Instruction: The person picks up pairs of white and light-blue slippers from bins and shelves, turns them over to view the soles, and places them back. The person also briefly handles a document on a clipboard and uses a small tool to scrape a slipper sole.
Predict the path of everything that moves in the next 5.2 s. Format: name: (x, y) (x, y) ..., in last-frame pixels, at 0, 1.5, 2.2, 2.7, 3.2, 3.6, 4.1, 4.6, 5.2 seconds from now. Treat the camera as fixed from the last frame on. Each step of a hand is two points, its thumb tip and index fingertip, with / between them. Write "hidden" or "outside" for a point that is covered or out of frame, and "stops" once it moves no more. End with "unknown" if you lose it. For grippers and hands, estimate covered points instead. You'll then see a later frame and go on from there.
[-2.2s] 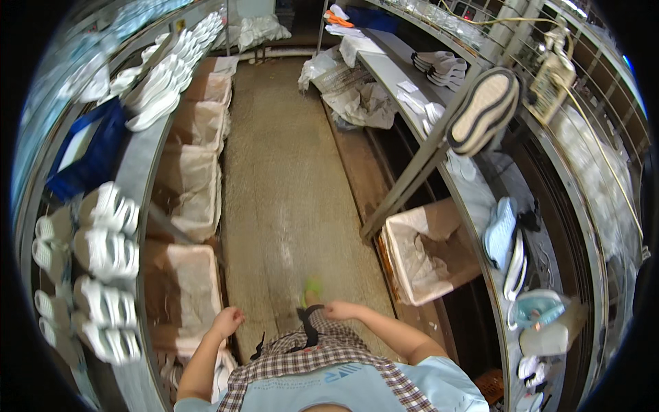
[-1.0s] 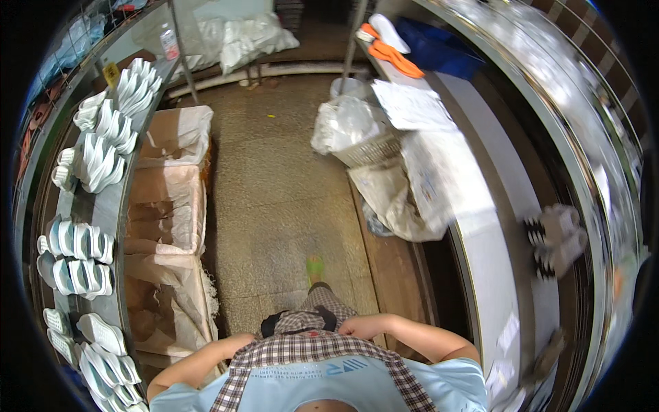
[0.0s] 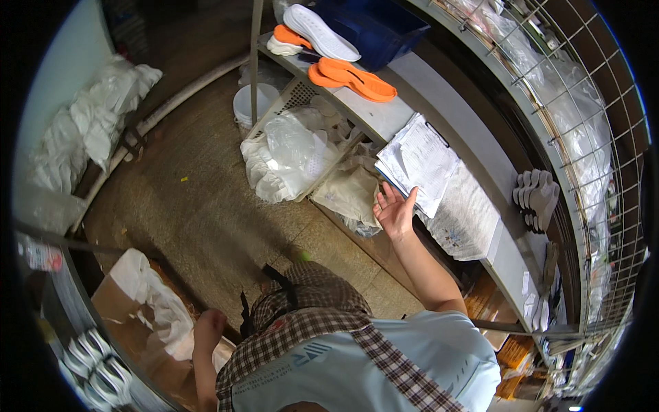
left hand: (223, 318)/(220, 318) (232, 283)/(233, 278) (233, 288)/(233, 282) unknown
right hand: (417, 187)/(390, 186) (396, 193)/(392, 191) stops

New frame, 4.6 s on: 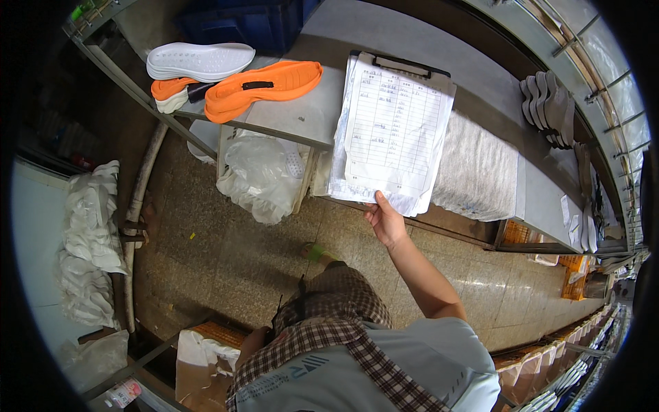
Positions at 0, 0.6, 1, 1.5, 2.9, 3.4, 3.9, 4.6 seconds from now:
clipboard with papers: (392, 132) (391, 133) (384, 134) (368, 117) hidden hidden (366, 131) (366, 131)
left hand: (271, 340)/(270, 331) (269, 337)/(268, 329) (269, 334)/(267, 325) (273, 335)/(269, 326) (297, 387)/(293, 385) (283, 383)/(288, 381) (238, 353)/(249, 351) (239, 324)/(252, 329)
right hand: (379, 193)/(374, 188) (379, 192)/(375, 189) (380, 190)/(377, 187) (373, 166)/(367, 169) (201, 391)/(205, 389) outside outside outside

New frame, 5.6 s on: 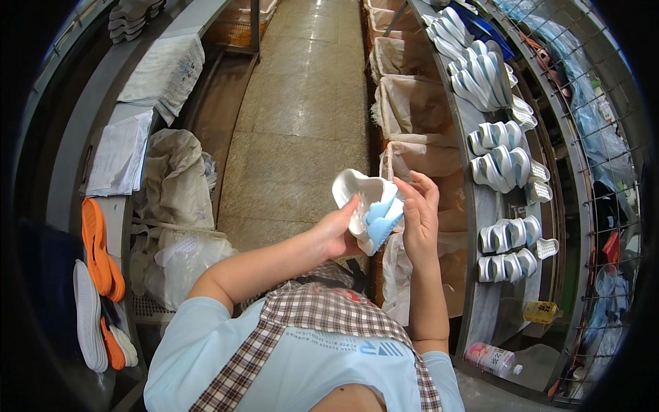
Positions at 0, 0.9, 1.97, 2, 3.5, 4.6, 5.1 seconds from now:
white and light-blue shoe sole: (356, 201) (341, 194) (334, 190) (334, 190) (346, 203) (340, 189) (337, 187)
white and light-blue shoe sole: (381, 216) (370, 201) (373, 198) (373, 198) (383, 183) (376, 189) (374, 184)
left hand: (356, 195)/(377, 206) (351, 189)/(370, 191) (344, 182)/(370, 186) (343, 183)/(370, 186) (340, 209)/(347, 173) (340, 180)/(358, 178) (336, 179)/(348, 168)
right hand: (409, 201)/(399, 182) (418, 205)/(413, 181) (392, 215)/(384, 192) (392, 215)/(384, 192) (354, 244)/(374, 193) (389, 216)/(382, 200) (388, 213)/(382, 201)

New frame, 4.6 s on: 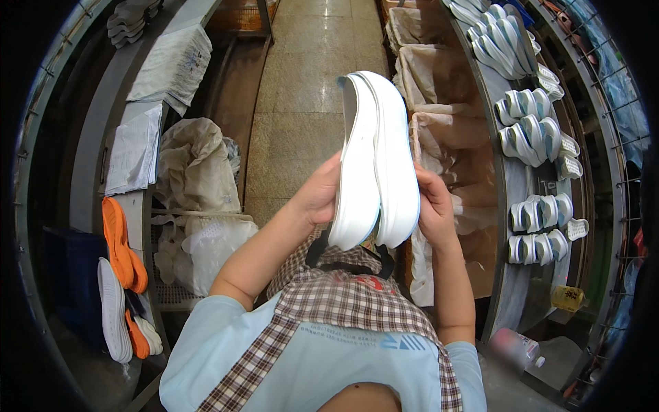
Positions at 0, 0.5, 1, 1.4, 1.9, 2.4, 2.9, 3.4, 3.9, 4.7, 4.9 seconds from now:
white and light-blue shoe sole: (357, 165) (354, 162) (346, 164) (354, 170) (352, 165) (327, 166) (328, 161) (287, 163) (233, 140) (271, 38) (274, 20)
white and light-blue shoe sole: (396, 163) (394, 157) (389, 157) (389, 166) (383, 162) (432, 142) (424, 145) (381, 137) (256, 130) (300, 17) (302, 1)
left hand: (354, 154)/(376, 151) (351, 154)/(365, 142) (343, 158)/(361, 150) (350, 169)/(363, 155) (348, 164)/(354, 147) (311, 160)/(348, 140) (318, 161)/(363, 154) (270, 151)/(302, 131) (254, 133)/(281, 127) (290, 34)/(306, 33) (290, 17)/(303, 15)
right hand: (411, 192)/(403, 175) (411, 189)/(403, 176) (413, 205)/(406, 163) (401, 212)/(398, 172) (394, 224)/(401, 177) (469, 179)/(437, 158) (459, 182)/(428, 159) (426, 163)/(391, 149) (287, 124)/(272, 117) (346, 9)/(323, 12) outside

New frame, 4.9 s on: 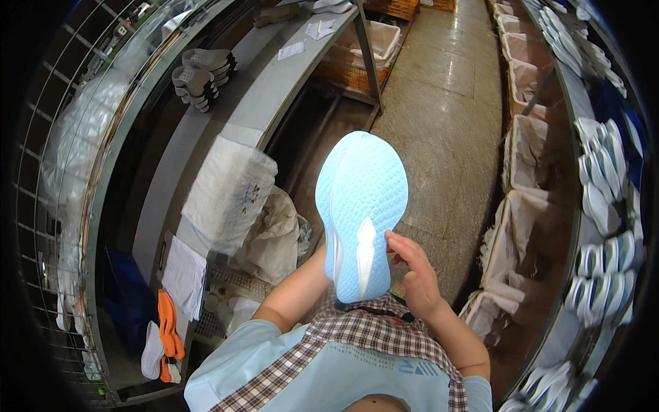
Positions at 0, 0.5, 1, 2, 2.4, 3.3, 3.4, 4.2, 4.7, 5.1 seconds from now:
white and light-blue shoe sole: (328, 216) (404, 86) (424, 31) outside outside outside outside outside stops
white and light-blue shoe sole: (366, 213) (423, 84) (435, 31) outside outside outside outside outside stops
left hand: (354, 213)/(372, 215) (404, 79)/(407, 79) (421, 28)/(430, 31) outside outside outside outside outside stops
right hand: (407, 274)/(392, 240) (422, 92)/(425, 84) (440, 31)/(436, 31) outside outside outside outside outside stops

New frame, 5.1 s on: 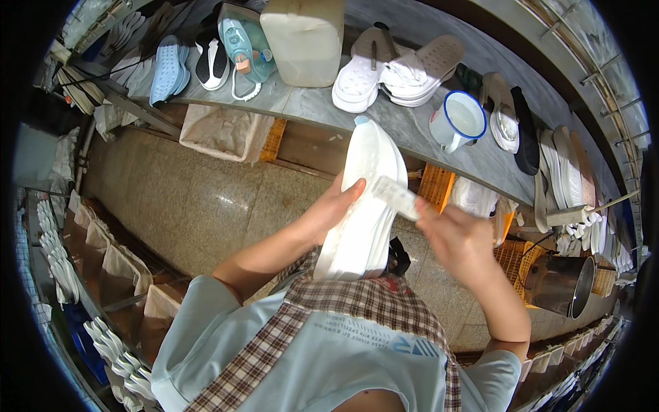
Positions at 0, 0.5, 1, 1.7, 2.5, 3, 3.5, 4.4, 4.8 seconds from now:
white and light-blue shoe sole: (352, 204) (353, 206) (363, 204) (368, 218) (143, 265) (100, 279) (104, 232) (58, 196) (56, 209)
white and light-blue shoe sole: (385, 207) (387, 203) (401, 205) (402, 211) (149, 245) (99, 265) (104, 220) (58, 188) (57, 201)
small white brush: (399, 200) (391, 223) (512, 131) (506, 177) hidden hidden hidden hidden hidden
left hand: (364, 179)/(369, 171) (366, 182)/(370, 174) (377, 183)/(373, 168) (382, 206)/(377, 175) (138, 244)/(151, 228) (96, 268)/(95, 249) (99, 235)/(100, 226) (57, 200)/(57, 193) (55, 210)/(56, 207)
right hand: (422, 231)/(420, 210) (426, 234)/(423, 214) (516, 163)/(518, 143) (508, 189)/(500, 192) (268, 202)/(263, 199) (149, 201)/(148, 201) (104, 192)/(107, 193) (69, 166)/(70, 167) (53, 185)/(54, 186)

